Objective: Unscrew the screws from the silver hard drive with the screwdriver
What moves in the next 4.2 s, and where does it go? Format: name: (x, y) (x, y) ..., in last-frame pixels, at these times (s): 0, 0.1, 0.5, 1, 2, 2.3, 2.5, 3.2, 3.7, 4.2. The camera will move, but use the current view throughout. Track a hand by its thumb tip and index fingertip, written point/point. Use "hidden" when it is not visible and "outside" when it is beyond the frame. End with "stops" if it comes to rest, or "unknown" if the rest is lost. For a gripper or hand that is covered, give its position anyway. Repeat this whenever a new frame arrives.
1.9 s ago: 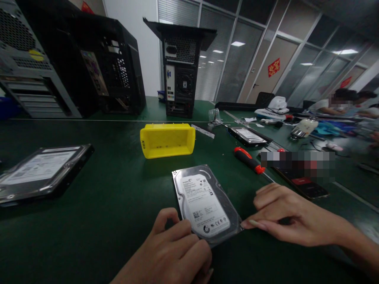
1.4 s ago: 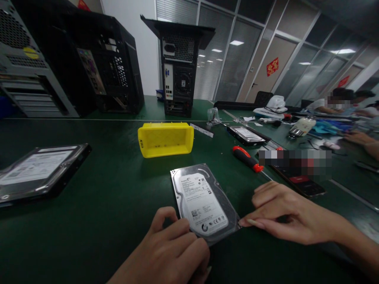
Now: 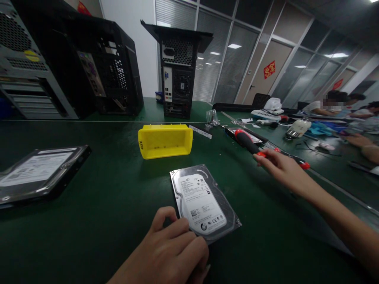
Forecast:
red and black screwdriver: (253, 148) (273, 138) (292, 151) (297, 153) (311, 176) (311, 173) (314, 168) (308, 161) (298, 151) hidden
right hand: (256, 157)/(255, 160) (273, 147)/(262, 152) (280, 172)/(265, 160) (281, 181)/(263, 162) (269, 201)/(271, 183) (268, 201)/(269, 182) (263, 196)/(260, 164) (294, 182)/(269, 173) (270, 169)/(270, 124) (310, 183)/(309, 167)

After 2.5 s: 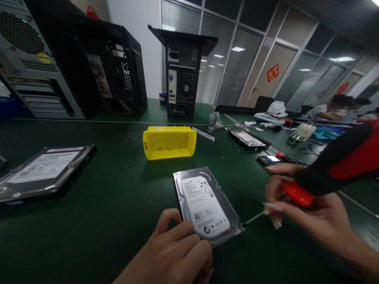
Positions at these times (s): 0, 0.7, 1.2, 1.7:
red and black screwdriver: (323, 176) (317, 169) (307, 159) hidden
left hand: (210, 260)/(204, 269) (209, 268)/(204, 272) (206, 265)/(206, 273) (208, 268)/(204, 275)
right hand: (269, 202)/(267, 169) (301, 189)/(275, 179) (277, 175)/(278, 131) (319, 191)/(318, 176)

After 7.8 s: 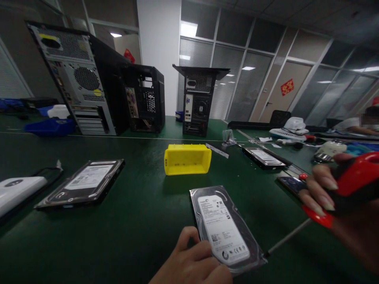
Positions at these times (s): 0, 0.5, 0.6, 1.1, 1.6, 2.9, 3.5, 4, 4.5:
red and black screwdriver: hidden (346, 196) (345, 202) (333, 197) (327, 197) (327, 200) (283, 195) (287, 198) (287, 205)

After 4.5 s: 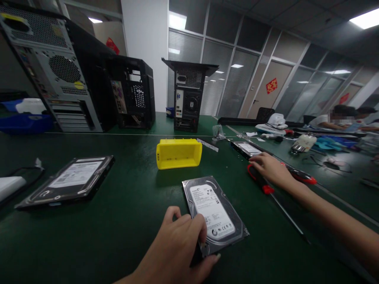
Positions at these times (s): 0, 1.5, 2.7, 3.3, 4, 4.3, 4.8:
red and black screwdriver: (265, 185) (265, 185) (265, 185) (264, 184) (257, 177) (258, 171) (244, 177)
left hand: (205, 255)/(204, 244) (208, 259)/(200, 241) (211, 259)/(201, 240) (214, 262)/(202, 242) (210, 264)/(201, 241) stops
right hand: (250, 163)/(250, 161) (217, 248)/(204, 252) (220, 258)/(202, 252) (248, 179)/(256, 173) (255, 167)/(247, 170) (249, 174)/(240, 166) (235, 194)/(229, 176)

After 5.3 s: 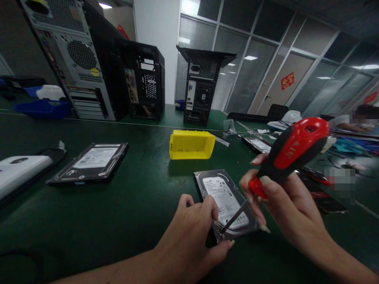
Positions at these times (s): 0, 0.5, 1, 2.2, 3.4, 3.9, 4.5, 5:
red and black screwdriver: (274, 167) (281, 171) (283, 171) (281, 173) (287, 173) (283, 172) (275, 167) (280, 170)
right hand: (259, 179)/(251, 164) (255, 186)/(256, 177) (263, 183)/(255, 168) (278, 183)/(247, 163) (285, 175)/(273, 162) (283, 176)/(268, 162) (273, 176)/(264, 153) (277, 171)/(266, 166)

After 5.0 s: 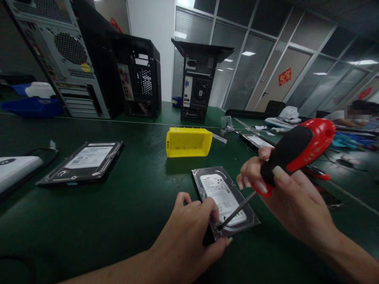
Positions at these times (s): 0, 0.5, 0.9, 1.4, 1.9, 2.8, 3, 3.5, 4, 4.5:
red and black screwdriver: (278, 166) (277, 165) (287, 169) (274, 163) (286, 168) (282, 165) (275, 163) (283, 166) (281, 167) (287, 167)
right hand: (275, 167)/(263, 161) (267, 174)/(262, 150) (284, 175)/(265, 149) (265, 174)/(257, 152) (281, 172)/(258, 152) (287, 169)/(267, 138) (272, 168)/(264, 141) (275, 178)/(269, 147) (268, 180)/(260, 151) (280, 181)/(265, 159)

